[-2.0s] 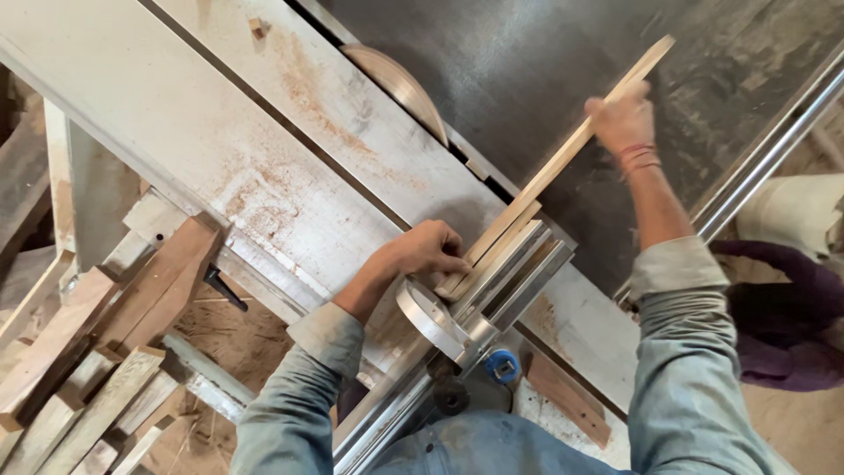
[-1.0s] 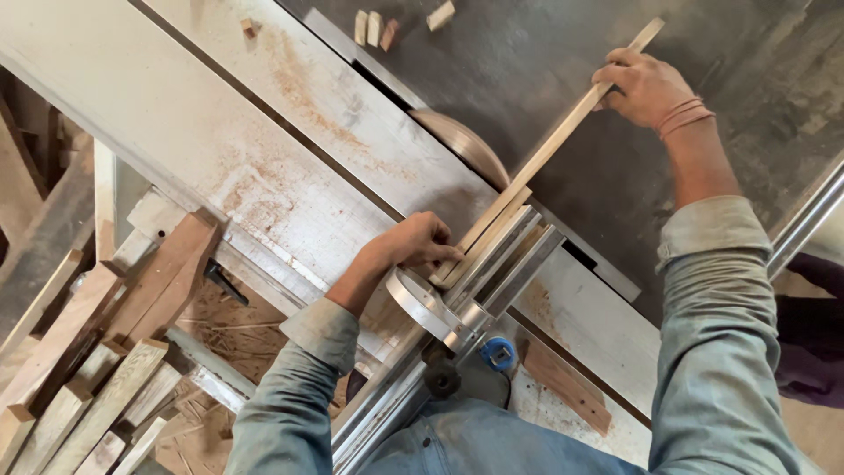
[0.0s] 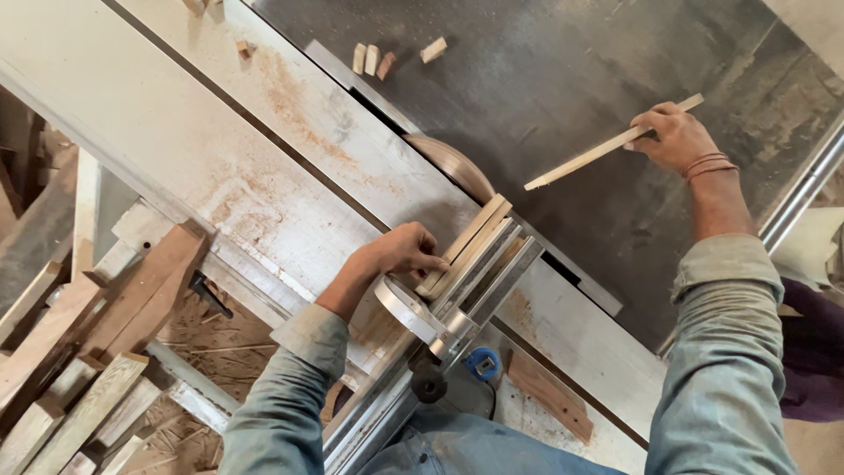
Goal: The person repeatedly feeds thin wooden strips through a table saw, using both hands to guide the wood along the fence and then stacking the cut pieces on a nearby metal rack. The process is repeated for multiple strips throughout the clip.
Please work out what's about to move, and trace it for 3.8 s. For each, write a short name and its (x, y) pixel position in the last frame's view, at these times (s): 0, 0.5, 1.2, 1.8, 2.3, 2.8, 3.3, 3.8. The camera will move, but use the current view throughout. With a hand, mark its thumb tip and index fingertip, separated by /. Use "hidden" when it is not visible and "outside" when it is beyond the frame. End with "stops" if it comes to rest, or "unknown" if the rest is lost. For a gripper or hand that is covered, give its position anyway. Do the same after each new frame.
pale thin wooden strip: (613, 142) (535, 128) (482, 176) (475, 209) (465, 192) (461, 184) (493, 212) (586, 220)
bunch of short wooden pieces: (467, 247) (449, 244) (451, 258) stops
sliding saw table with aluminium fence: (464, 306) (451, 307) (457, 325) stops
left hand: (448, 269)/(425, 270) (425, 260)/(408, 268) (402, 234)/(403, 225) (431, 272)/(413, 268) (409, 261)/(403, 258) (408, 234)/(420, 201) (439, 244)/(458, 251) (431, 253)/(436, 234)
right hand: (625, 144)/(630, 124) (551, 127)/(555, 105) (512, 104)/(524, 103) (538, 134)/(525, 146) (585, 157)/(572, 158) (583, 216)/(586, 203) (472, 242)/(482, 221) (704, 223)/(708, 195)

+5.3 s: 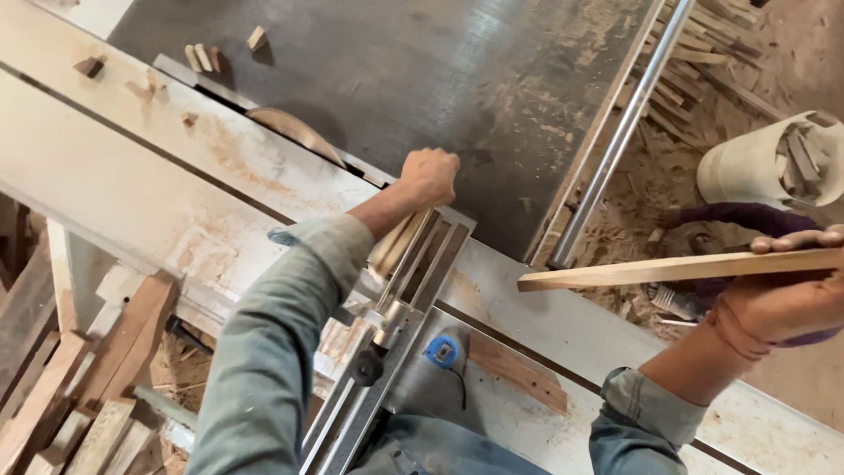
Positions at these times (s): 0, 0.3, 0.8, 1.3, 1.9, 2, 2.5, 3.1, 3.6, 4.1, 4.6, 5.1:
pale thin wooden strip: (686, 268) (753, 341) (694, 260) (452, 187) (433, 257) (422, 262) (419, 248) (414, 241) (420, 246) (416, 263) (410, 253) (413, 251)
sliding saw table with aluminium fence: (402, 297) (402, 297) (402, 297) (402, 297) (402, 297) (402, 297) (402, 297) (424, 309) (427, 317) (428, 321) (424, 318) (417, 320)
curved metal flip stop: (365, 293) (365, 293) (365, 293) (352, 330) (367, 331) (373, 331) (373, 331) (373, 331) (373, 331) (373, 331) (373, 331) (375, 338)
left hand: (443, 185)/(447, 177) (624, 146)/(634, 131) (456, 276)/(439, 271) (419, 374)/(397, 364) (344, 333)/(342, 309) (368, 345)/(363, 327) (374, 334)/(376, 323) (376, 334)/(376, 326) (380, 337)/(379, 330) (382, 341)/(380, 332) (373, 340)/(351, 312) (346, 320)/(327, 292)
right hand: outside/(810, 255) outside outside (498, 115)/(513, 109) (453, 179)/(458, 176) (452, 173)/(458, 170) (506, 251)/(502, 255) (380, 321)/(383, 306) (385, 322)/(396, 315) (392, 317)/(397, 313) (385, 318)/(389, 311) (381, 311)/(391, 302)

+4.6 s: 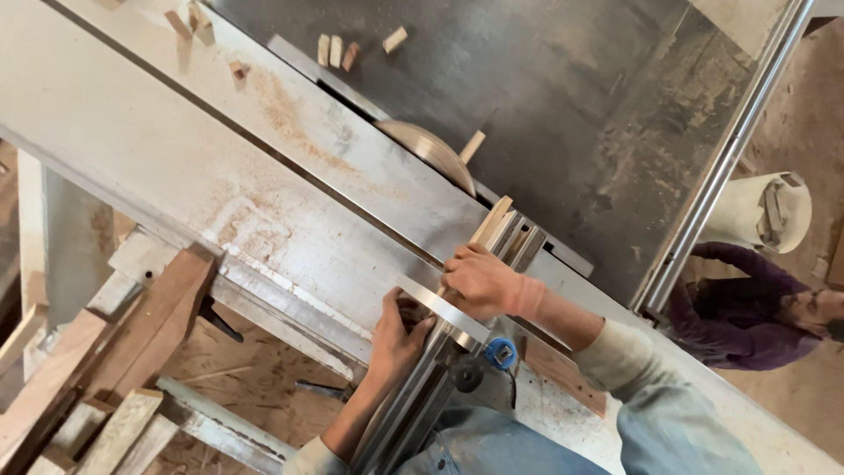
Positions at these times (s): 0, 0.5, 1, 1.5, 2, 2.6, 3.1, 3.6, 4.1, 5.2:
pale thin wooden strip: (480, 240) (474, 238) (539, 193) (536, 174) (491, 221) (486, 237) (482, 237) (484, 237) (498, 263) (478, 251)
sliding saw table with aluminium fence: (483, 303) (484, 305) (493, 309) (493, 309) (493, 309) (493, 309) (487, 301) (492, 304) (513, 332) (477, 312)
curved metal flip stop: (442, 311) (460, 319) (459, 318) (436, 303) (428, 310) stops
left hand: (430, 319)/(407, 289) (429, 298)/(419, 269) (414, 298)/(417, 269) (397, 283)/(429, 256) (439, 251)/(458, 251) (463, 275)/(447, 278) (456, 280)/(440, 285) (457, 278)/(441, 282) (474, 296)/(457, 298) (457, 282)/(437, 285)
right hand: (452, 300)/(454, 293) (437, 292)/(444, 284) (593, 181)/(528, 175) (579, 131)/(554, 143) (517, 173)/(530, 184) (538, 207)/(525, 193) (514, 295)/(513, 286) (460, 344)/(460, 330) (486, 368)/(481, 355) (534, 222)/(536, 211)

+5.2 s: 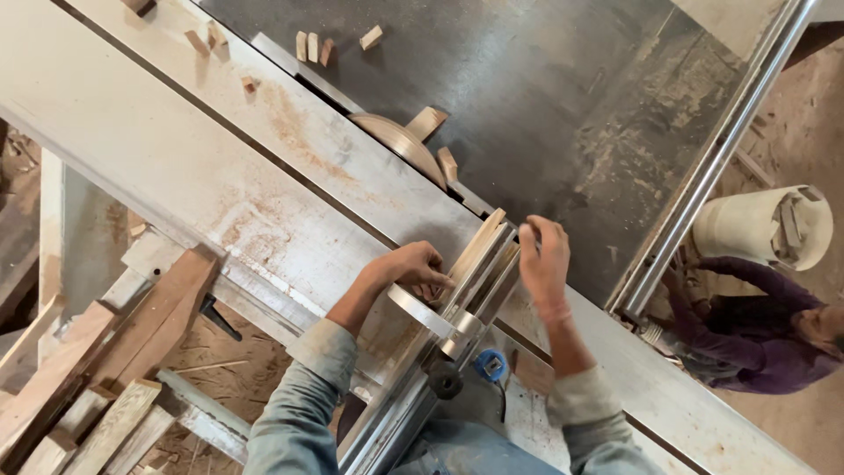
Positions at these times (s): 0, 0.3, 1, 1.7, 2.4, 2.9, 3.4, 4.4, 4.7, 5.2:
pale thin wooden strip: (472, 255) (471, 262) (492, 139) (445, 85) (664, 61) hidden hidden hidden hidden hidden
small wooden offcut block: (426, 124) (426, 124) (426, 124) (376, 97) hidden hidden hidden hidden hidden hidden
small wooden offcut wedge: (447, 165) (447, 165) (447, 165) (398, 116) hidden hidden hidden hidden hidden hidden
left hand: (450, 284)/(431, 287) (453, 264)/(442, 284) (373, 309)/(370, 300) (369, 297)/(366, 290) (351, 312)/(350, 304) (355, 385)/(351, 372) outside outside outside outside
right hand: (526, 225)/(529, 215) (489, 217)/(500, 221) (533, 109)/(514, 94) (473, 50)/(456, 35) (724, 33)/(735, 18) unknown

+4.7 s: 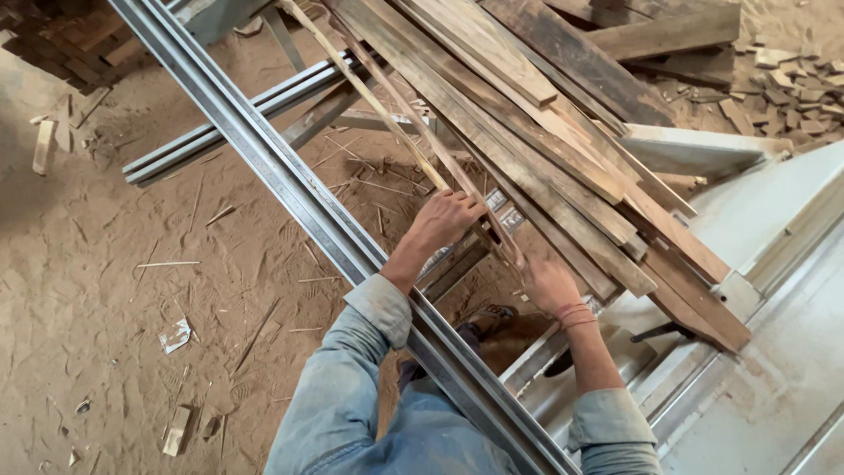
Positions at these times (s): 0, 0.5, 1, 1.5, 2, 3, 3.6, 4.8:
pair of long rough-edged wooden strips: (402, 132) (421, 156) (424, 162) (420, 151) (416, 153) (412, 143) hidden (445, 165)
bundle of long pale wooden strips: (494, 139) (494, 139) (494, 139) (494, 139) (480, 141) (479, 134) (439, 163) (414, 156)
left hand: (466, 212)/(481, 207) (463, 244)/(492, 216) (464, 238)/(489, 227) (470, 244)/(496, 220) (468, 247)/(493, 222) (424, 204)/(446, 158) (446, 160)/(446, 158) (421, 160)/(456, 165)
right hand: (522, 263)/(528, 265) (539, 301)/(542, 306) (577, 286)/(583, 268) (568, 302)/(572, 278) (575, 266)/(606, 257) (557, 255)/(597, 218) (541, 291)/(554, 291) (528, 282)/(537, 277)

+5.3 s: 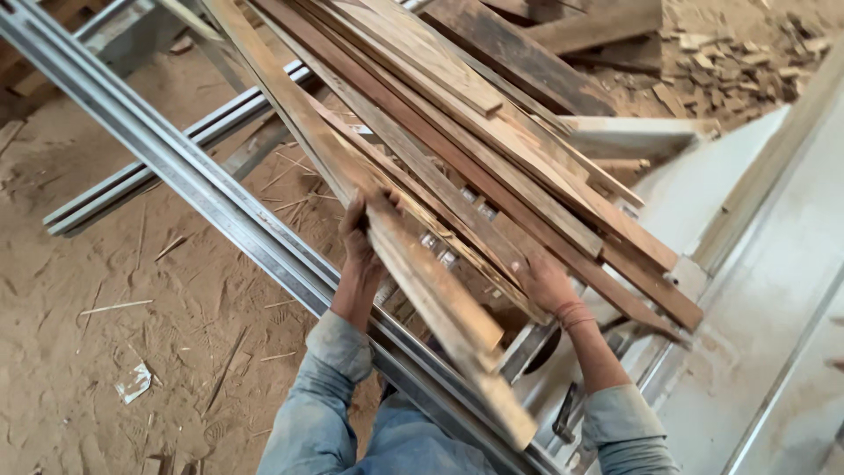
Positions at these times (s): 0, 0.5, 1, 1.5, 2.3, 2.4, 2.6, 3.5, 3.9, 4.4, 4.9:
bundle of long pale wooden strips: (363, 198) (346, 202) (328, 195) (322, 216) (340, 206) (346, 203) (343, 201) (354, 233) (378, 253) (376, 259) (379, 263)
left hand: (362, 196)/(388, 188) (337, 203)/(360, 191) (345, 225)/(374, 213) (368, 229)/(376, 230) (394, 227)/(393, 231) (391, 227)/(401, 223) (380, 219)/(391, 216) (444, 322)/(419, 277) (446, 337)/(476, 290) (439, 349)/(467, 287) (452, 342)/(485, 301)
right hand: (515, 261)/(528, 254) (509, 262)/(521, 249) (485, 297)/(497, 281) (512, 350)/(512, 331) (503, 339)/(503, 286) (516, 329)/(518, 301) (499, 325)/(507, 304) (532, 387)/(542, 349) (587, 417)/(619, 407) (579, 400)/(587, 388) (607, 413)/(599, 396)

